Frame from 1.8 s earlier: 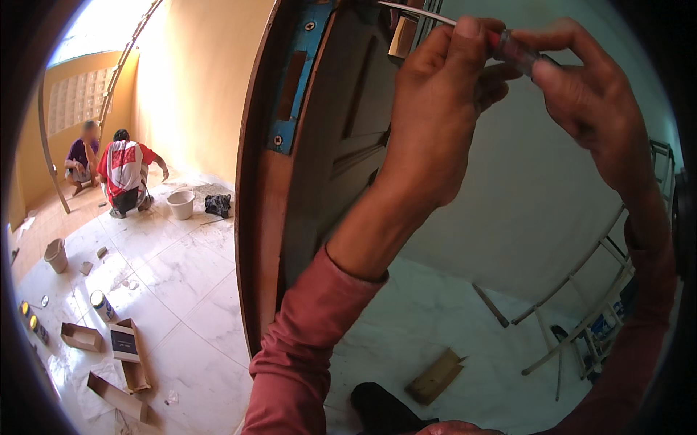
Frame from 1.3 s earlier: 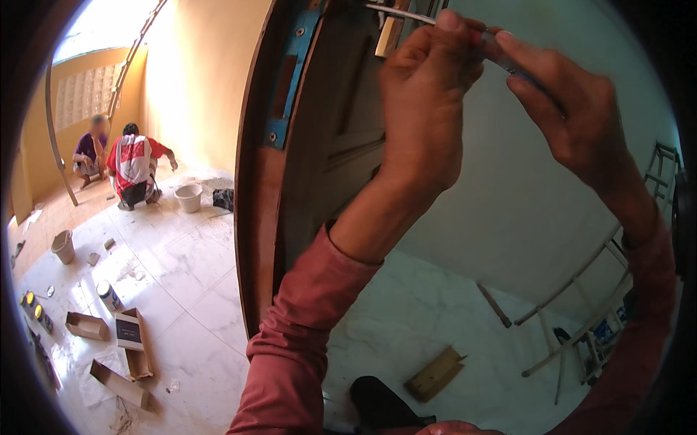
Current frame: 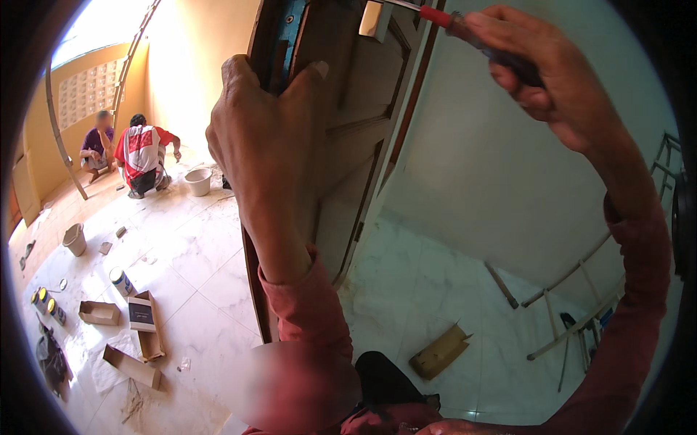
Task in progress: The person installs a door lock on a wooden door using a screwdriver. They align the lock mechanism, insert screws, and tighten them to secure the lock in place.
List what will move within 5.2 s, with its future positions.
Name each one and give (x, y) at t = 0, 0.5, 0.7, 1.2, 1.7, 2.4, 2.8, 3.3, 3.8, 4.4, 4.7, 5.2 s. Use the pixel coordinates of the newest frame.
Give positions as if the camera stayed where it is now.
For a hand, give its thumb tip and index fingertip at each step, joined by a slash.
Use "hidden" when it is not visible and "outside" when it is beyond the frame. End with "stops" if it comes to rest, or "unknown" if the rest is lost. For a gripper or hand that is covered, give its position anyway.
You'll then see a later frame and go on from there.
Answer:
screwdriver with red and black handle: (441, 18) (438, 12) (436, 20) (437, 9) (437, 3) (437, 2) (431, 16) (433, 8) (434, 10) (439, 6) (435, 4) (577, 68)
brown wooden door with lock and chrome handle: (338, 147) (332, 153) (333, 150) (332, 156) (332, 158) (332, 155) (337, 161) (333, 157) (344, 161) (337, 151) (338, 151) (341, 156)
right hand: (482, 38)/(474, 34) (462, 42)/(475, 18) (452, 28)/(458, 28) (460, 27)/(475, 23) outside/(466, 24) (464, 9)/(466, 22) (460, 46)/(468, 53) (471, 41)/(470, 2) (467, 23)/(461, 50) (467, 13)/(500, 27) (474, 3)/(455, 33) (576, 52)/(546, 36)

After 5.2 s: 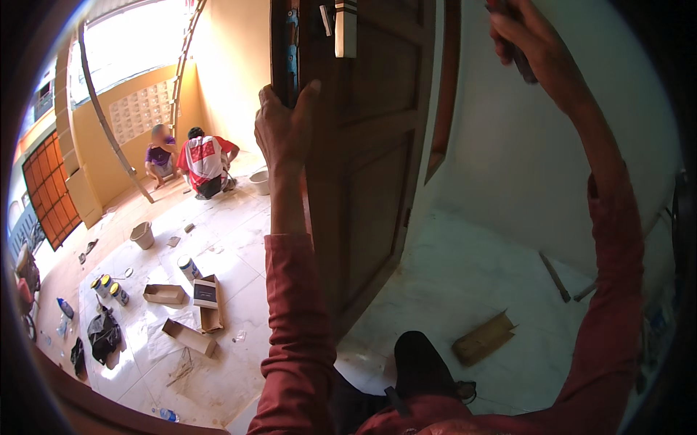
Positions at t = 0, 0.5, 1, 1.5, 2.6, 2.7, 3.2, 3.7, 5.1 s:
screwdriver with red and black handle: (507, 22) (453, 62) (488, 74) outside outside outside outside outside outside
brown wooden door with lock and chrome handle: (354, 141) (354, 121) (345, 23) outside outside outside outside outside outside
left hand: (315, 83)/(286, 96) (305, 91)/(281, 100) (307, 117)/(279, 108) outside outside outside outside outside outside
right hand: (488, 8)/(477, 6) (457, 79)/(448, 81) (513, 82)/(502, 80) outside outside unknown

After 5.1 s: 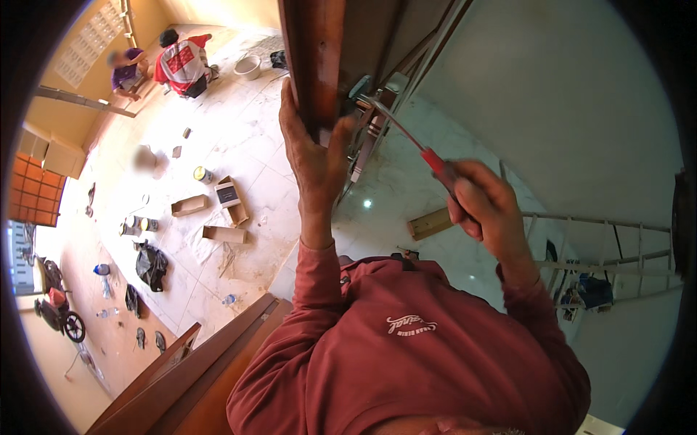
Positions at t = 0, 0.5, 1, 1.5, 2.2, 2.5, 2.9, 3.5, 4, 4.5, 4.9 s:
screwdriver with red and black handle: (433, 162) (316, 201) (329, 155) (344, 143) (321, 154) (320, 148) (313, 144) (307, 139) (323, 139) (319, 146) (323, 146)
brown wooden door with lock and chrome handle: (354, 49) (352, 61) (347, 54) (350, 50) (341, 38) (340, 40) (341, 39) (341, 36) (345, 34) (353, 33) (347, 31)
left hand: (346, 117)/(288, 91) (333, 193)/(344, 182) (356, 134)/(343, 132) (355, 127)/(340, 135) (348, 122)/(279, 123) (342, 116)/(278, 126) (346, 114)/(278, 118) (338, 114)/(278, 110) (348, 118)/(287, 109) (350, 123)/(284, 113) (348, 127)/(279, 111)
right hand: (461, 183)/(441, 169) (389, 194)/(385, 178) (390, 99)/(378, 98) (376, 92)/(376, 78) (365, 94)/(375, 89) (362, 97)/(374, 89) (358, 88)/(373, 76) (361, 86)/(369, 74) (364, 97)/(379, 73) (365, 96)/(377, 78) (370, 99)/(379, 90)

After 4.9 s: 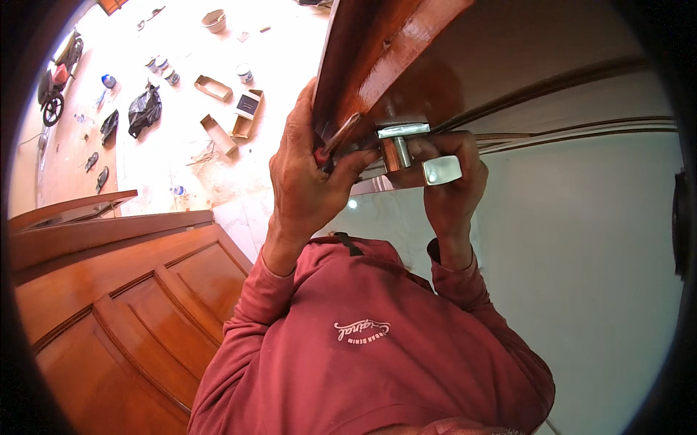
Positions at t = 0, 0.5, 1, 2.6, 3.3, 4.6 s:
screwdriver with red and black handle: (325, 153) (328, 157) (230, 155) (296, 171) (307, 162) (311, 154)
brown wooden door with lock and chrome handle: (452, 65) (451, 70) (431, 88) (426, 92) (422, 87) (426, 72)
left hand: (366, 153)/(313, 84) (367, 155)/(321, 90) (258, 145)/(251, 104) (331, 156)/(329, 125) (356, 161)/(308, 80) (362, 151)/(304, 78)
right hand: (412, 147)/(428, 146) (420, 152)/(426, 147) (359, 156)/(428, 134) (367, 158)/(412, 157) (361, 148)/(407, 150) (416, 147)/(418, 141)

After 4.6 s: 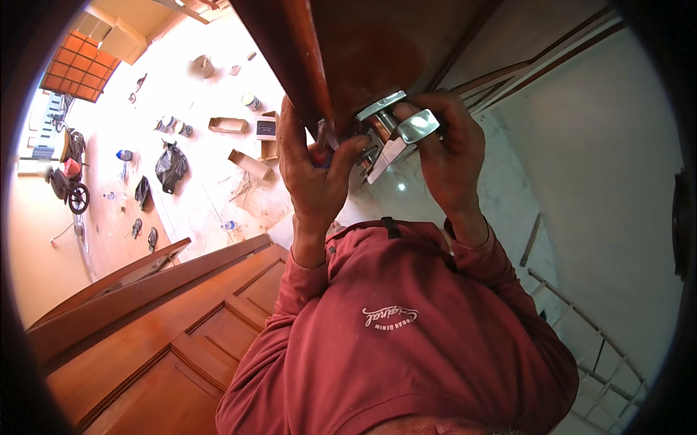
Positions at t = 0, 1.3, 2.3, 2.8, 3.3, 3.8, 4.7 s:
screwdriver with red and black handle: (321, 152) (311, 169) (329, 150) (332, 151) (328, 142) (329, 142) (229, 215)
brown wooden door with lock and chrome handle: (387, 43) (390, 61) (393, 45) (393, 45) (398, 40) (403, 39) (287, 75)
left hand: (365, 134)/(289, 93) (350, 159)/(309, 107) (372, 136)/(301, 87) (361, 129)/(297, 92) (376, 130)/(312, 87) (377, 127)/(311, 91) (271, 186)/(247, 180)
right hand: (409, 113)/(409, 107) (381, 136)/(424, 113) (413, 103)/(423, 109) (407, 109)/(415, 111) (398, 114)/(431, 105) (393, 119)/(416, 101) (343, 142)/(372, 142)

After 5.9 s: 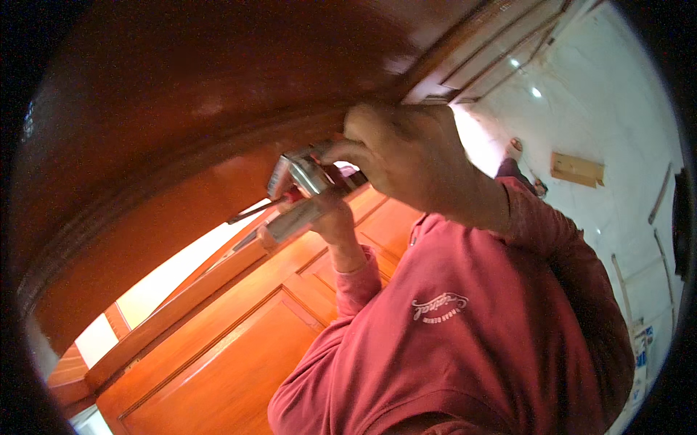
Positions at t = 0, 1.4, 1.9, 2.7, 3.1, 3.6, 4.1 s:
screwdriver with red and black handle: (290, 197) (375, 140) (381, 138) (404, 123) (404, 122) (404, 119) (379, 210)
brown wooden door with lock and chrome handle: (261, 87) (412, 78) (408, 84) (429, 74) (457, 40) (434, 47) (478, 46)
left hand: (301, 176)/(281, 174) (403, 136)/(369, 103) (409, 141)/(378, 105) (433, 121)/(384, 95) (432, 121)/(385, 98) (429, 121)/(384, 98) (364, 201)/(375, 176)
right hand: (334, 150)/(355, 141) (419, 125)/(443, 114) (419, 132)/(443, 113) (429, 134)/(451, 100) (477, 101)/(464, 91) (453, 100)/(460, 106) (455, 152)/(454, 151)

